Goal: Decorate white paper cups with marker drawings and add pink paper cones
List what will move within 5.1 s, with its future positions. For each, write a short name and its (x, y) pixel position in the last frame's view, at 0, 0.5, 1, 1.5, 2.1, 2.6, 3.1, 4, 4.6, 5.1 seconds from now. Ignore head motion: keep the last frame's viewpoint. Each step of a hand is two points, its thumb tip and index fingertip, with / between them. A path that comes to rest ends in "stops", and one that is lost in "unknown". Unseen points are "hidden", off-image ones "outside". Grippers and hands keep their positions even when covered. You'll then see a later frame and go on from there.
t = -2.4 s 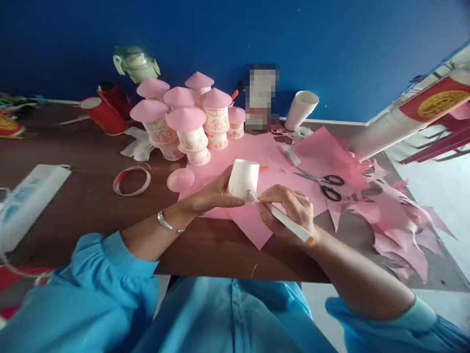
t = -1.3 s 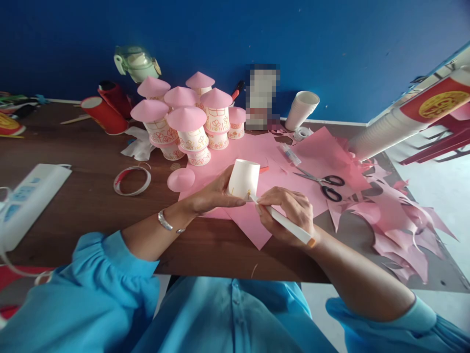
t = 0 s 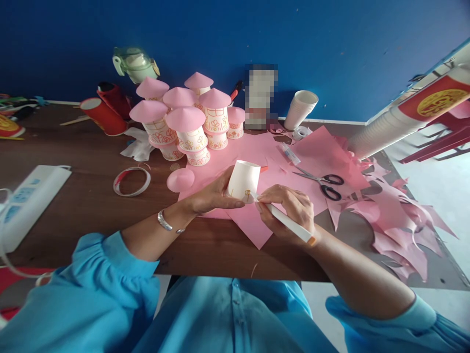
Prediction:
white paper cup: (243, 180) (243, 179) (243, 180) (242, 179) (242, 179) (245, 169) (239, 176) stops
white marker with orange end: (285, 220) (287, 219) (286, 220) (285, 220) (288, 220) (294, 198) (283, 206) (290, 211) (284, 218) (284, 219)
left hand: (252, 206)/(264, 169) (251, 204)/(263, 171) (250, 205)/(262, 171) (248, 205)/(259, 166) (247, 204)/(258, 166) (238, 189)/(250, 162) (247, 204)/(256, 172) (245, 199)/(255, 164) (246, 204)/(259, 164) (245, 204)/(259, 164)
right hand: (259, 199)/(260, 204) (262, 197)/(262, 202) (261, 198)/(261, 204) (261, 198)/(263, 205) (261, 201)/(262, 206) (272, 188)/(274, 176) (262, 197)/(261, 186) (265, 198)/(259, 194) (260, 201)/(258, 204) (259, 201)/(259, 204)

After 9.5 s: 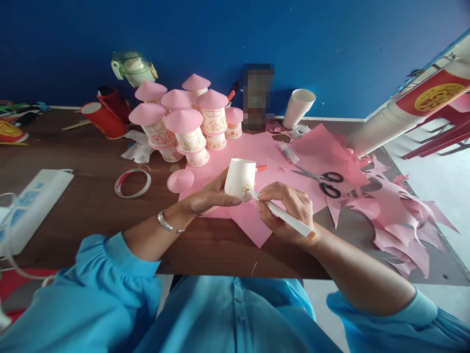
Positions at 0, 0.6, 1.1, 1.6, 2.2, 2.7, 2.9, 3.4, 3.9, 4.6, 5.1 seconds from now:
white marker with orange end: (284, 216) (286, 215) (284, 216) (292, 216) (285, 204) (285, 205) (287, 207) (284, 215) stops
right hand: (261, 196)/(262, 203) (263, 196)/(262, 200) (262, 197)/(261, 203) (264, 199)/(265, 201) (261, 194)/(263, 189) (261, 195)/(261, 188) (262, 196)/(263, 191) (260, 200)/(258, 201) stops

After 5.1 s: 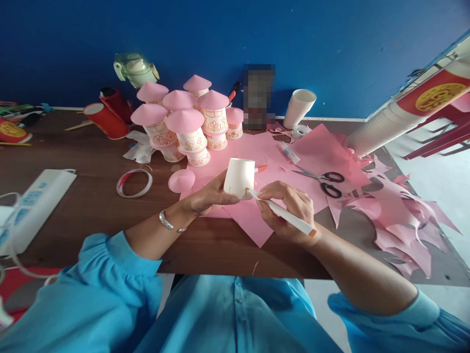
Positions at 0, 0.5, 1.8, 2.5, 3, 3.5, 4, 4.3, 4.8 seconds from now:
white marker with orange end: (284, 214) (286, 216) (285, 214) (287, 213) (285, 214) (287, 214) (285, 214) (285, 214) (295, 202)
right hand: (261, 198)/(259, 201) (261, 199)/(260, 203) (260, 198)/(258, 202) (262, 196)/(262, 200) (261, 197)/(261, 202) (264, 195)/(264, 200) (262, 196)/(263, 203) (260, 196)/(261, 203) (271, 190)/(273, 186)

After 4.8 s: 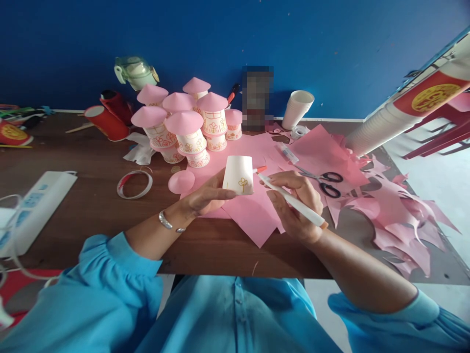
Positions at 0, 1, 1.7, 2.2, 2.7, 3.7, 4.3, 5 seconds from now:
white paper cup: (239, 176) (239, 174) (238, 173) (245, 186) (244, 192) stops
white marker with orange end: (294, 202) (293, 206) (285, 183) (291, 158) (280, 160) (267, 158) (261, 161) (256, 165)
orange marker cap: hidden hidden hidden hidden hidden (241, 147) (243, 150) (239, 157)
left hand: (239, 195)/(254, 166) (235, 190)/(248, 166) (248, 197)/(237, 160) (250, 209)/(246, 167) (239, 187)/(238, 161) (245, 152)/(240, 152) (243, 154)/(242, 151) (231, 157)/(242, 152)
right hand: (270, 190)/(271, 187) (266, 194)/(266, 188) (267, 182)/(265, 167) (263, 178)/(276, 143) (269, 167)/(264, 160) (265, 167)/(258, 165) (262, 171)/(256, 167) (261, 174)/(255, 169)

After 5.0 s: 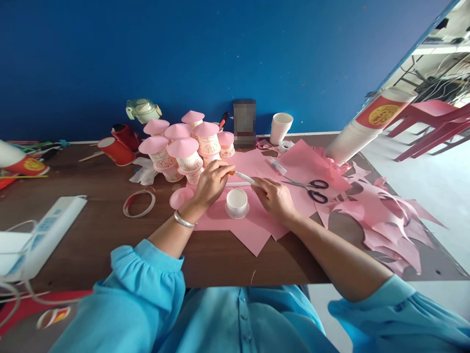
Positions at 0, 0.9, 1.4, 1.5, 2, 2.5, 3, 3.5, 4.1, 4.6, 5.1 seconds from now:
white marker with orange end: (248, 178) (247, 186) (260, 174) stops
orange marker cap: (232, 173) (244, 169) (249, 168) stops
white marker with red end: (239, 183) (239, 183) (239, 183) (242, 185) (249, 181) (245, 173) (273, 182) (269, 176) (261, 122) (251, 119) (262, 141)
red marker cap: (254, 182) (254, 182) (254, 182) (254, 187) (263, 183) (265, 185) (248, 179) (245, 180) (238, 181) stops
left hand: (226, 172)/(236, 168) (237, 176)/(241, 178) (240, 187)/(239, 184) (237, 184)/(236, 184) (241, 181)/(240, 175) (240, 175)/(238, 162) (249, 185)/(250, 177) (247, 180)/(248, 180) (239, 183)/(243, 183) (237, 183)/(242, 185) (237, 180)/(240, 179)
right hand: (254, 186)/(249, 182) (250, 188)/(248, 189) (267, 178)/(262, 175) (268, 179)/(263, 172) (251, 182)/(248, 180) (252, 181)/(249, 178) (250, 180)/(245, 177) (265, 171)/(259, 180) (261, 139)/(253, 135) (254, 135)/(247, 132) (258, 150)/(249, 145)

